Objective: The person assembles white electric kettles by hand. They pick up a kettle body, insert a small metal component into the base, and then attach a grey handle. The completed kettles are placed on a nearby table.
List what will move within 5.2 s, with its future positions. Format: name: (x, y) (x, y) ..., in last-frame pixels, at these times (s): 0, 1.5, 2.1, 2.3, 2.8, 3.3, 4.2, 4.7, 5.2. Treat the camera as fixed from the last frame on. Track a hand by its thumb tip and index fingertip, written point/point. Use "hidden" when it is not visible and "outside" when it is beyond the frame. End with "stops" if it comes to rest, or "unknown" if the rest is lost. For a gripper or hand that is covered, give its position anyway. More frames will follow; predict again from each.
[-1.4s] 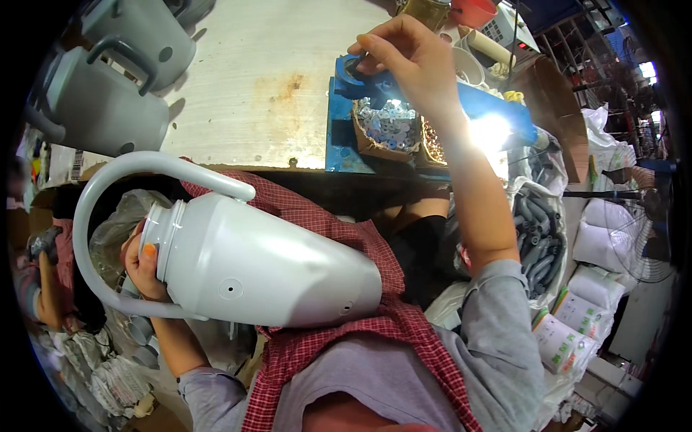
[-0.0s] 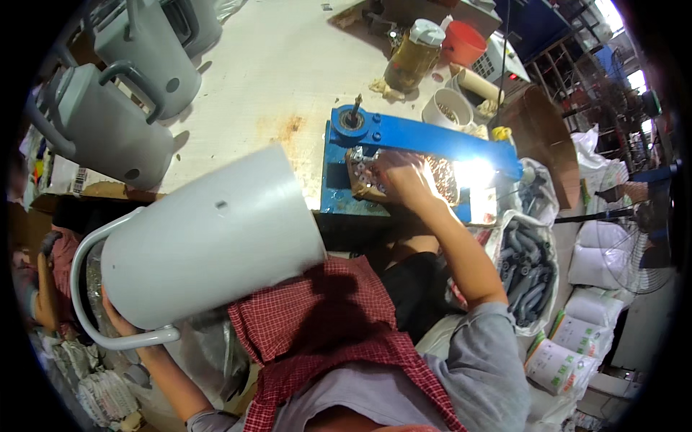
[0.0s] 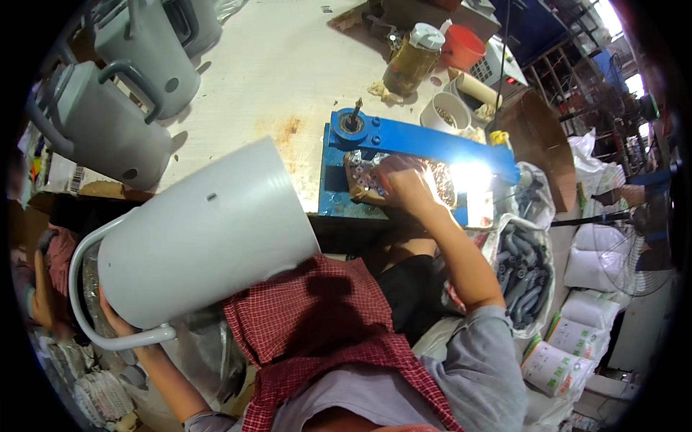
light grey kettle body with carrying loop: (205, 232) (395, 130) (370, 133) (360, 129) (360, 132) (400, 140) (360, 130) (363, 131) (369, 136)
dark grey side handle: hidden hidden hidden hidden (572, 254) (535, 201) (393, 87) stops
left hand: (102, 292)/(110, 273) (286, 141)/(292, 137) (239, 130)/(250, 123) (229, 130)/(242, 122) (230, 129)/(240, 122) (284, 139)/(286, 140) (333, 162)/(312, 139) (335, 168)/(315, 142) (324, 135)/(315, 138)
right hand: (383, 177)/(381, 170) (499, 180)/(493, 175) (482, 207)/(481, 203) (520, 236)/(524, 236) (559, 268)/(567, 264) (520, 205)/(547, 179) (393, 106)/(377, 72) (390, 106)/(376, 76) (385, 105)/(388, 77)

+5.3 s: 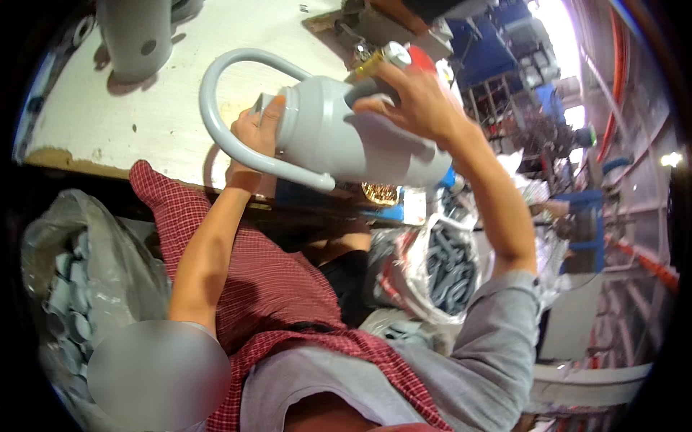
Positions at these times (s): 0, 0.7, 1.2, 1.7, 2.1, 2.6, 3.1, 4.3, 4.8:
light grey kettle body with carrying loop: (355, 135) (140, 158) (146, 163) (167, 161) (163, 171) (155, 182) (169, 167) (276, 132) (259, 145)
dark grey side handle: (376, 89) (54, 80) (64, 105) (71, 103) (72, 110) (59, 116) (87, 104) (255, 74) (251, 54)
left hand: (282, 97)/(282, 122) (49, 257)/(47, 234) (59, 258)/(67, 233) (66, 256)/(76, 230) (68, 262)/(78, 234) (64, 273)/(70, 245) (66, 271)/(74, 244) (114, 153)/(142, 145) (117, 148)/(140, 149)
right hand: (363, 104)/(379, 83) (398, 205)/(402, 201) (389, 202)/(392, 196) (417, 165)/(416, 157) (343, 102)/(344, 99) (345, 158)/(346, 149) (332, 171)/(332, 165) (381, 145)/(386, 135) (388, 115)/(404, 88)

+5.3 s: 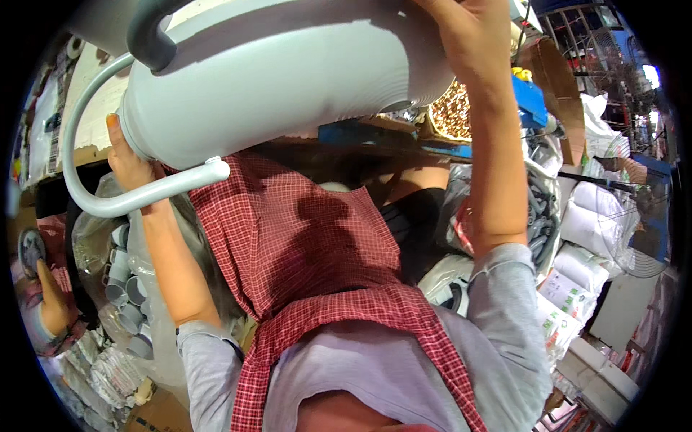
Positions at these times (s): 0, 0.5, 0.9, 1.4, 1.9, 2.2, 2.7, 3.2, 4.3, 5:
light grey kettle body with carrying loop: (281, 76) (274, 76) (223, 86) (176, 41) (121, 155) (200, 185) (189, 214) (159, 236) (54, 104) (54, 104)
dark grey side handle: (154, 22) outside outside (110, 51) (43, 160) (94, 169) (106, 170) hidden (77, 35) (77, 35)
round light grey kettle base: hidden hidden hidden hidden (481, 281) (428, 192) (305, 123) (280, 87) (118, 118) (118, 118)
left hand: (108, 125)/(137, 113) (105, 133)/(138, 121) (120, 117)/(144, 109) (131, 121)/(154, 109) (84, 251)/(101, 225) (110, 267)/(124, 243) (121, 278)/(129, 255) (100, 345)/(99, 320) (125, 153)/(115, 139) (247, 219)/(253, 202)
right hand: outside outside outside (489, 237)/(494, 228) (480, 292)/(493, 281) (459, 249)/(485, 204) (291, 291)/(258, 207) (223, 121)/(232, 113) (254, 59)/(234, 15) unknown

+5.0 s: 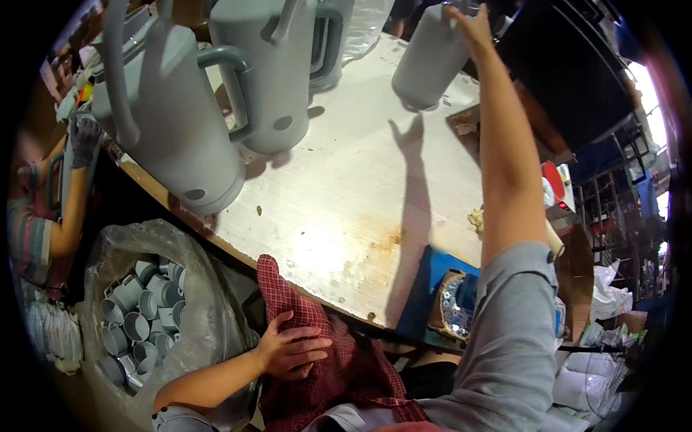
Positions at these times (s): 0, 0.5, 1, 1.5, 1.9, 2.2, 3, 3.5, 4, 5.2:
light grey kettle body with carrying loop: (430, 59) (406, 83) (344, 409) (348, 400) (342, 383) (338, 376) (334, 368) (323, 374) (282, 296) (375, 266)
left hand: (310, 363)/(323, 355) (315, 351)/(324, 345) (253, 393)/(298, 356) (342, 394)/(334, 397) (350, 370)/(319, 360) (333, 356)/(301, 354) (314, 340)/(286, 339) (281, 356)/(261, 350) (142, 305)/(150, 284) (208, 255)/(233, 242)
right hand: (445, 7)/(468, 3) outside (407, 375)/(387, 330) (498, 338)/(502, 336) (496, 325)/(499, 326) (514, 340)/(519, 336) (498, 275)/(491, 261) (466, 307)/(466, 300) (464, 307)/(464, 301) (509, 324)/(516, 303)

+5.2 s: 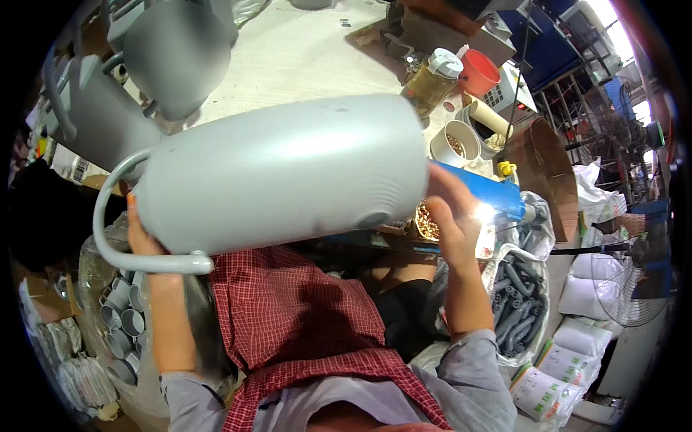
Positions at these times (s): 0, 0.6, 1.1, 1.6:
light grey kettle body with carrying loop: (283, 175) (411, 166) (411, 173) (367, 150)
left hand: (134, 196)/(154, 183) (297, 177)/(307, 166) (285, 164)/(289, 175) (237, 145)/(249, 138)
right hand: (427, 195)/(429, 169) (501, 219)/(501, 207) (498, 218)/(500, 205) (511, 276)/(520, 268)

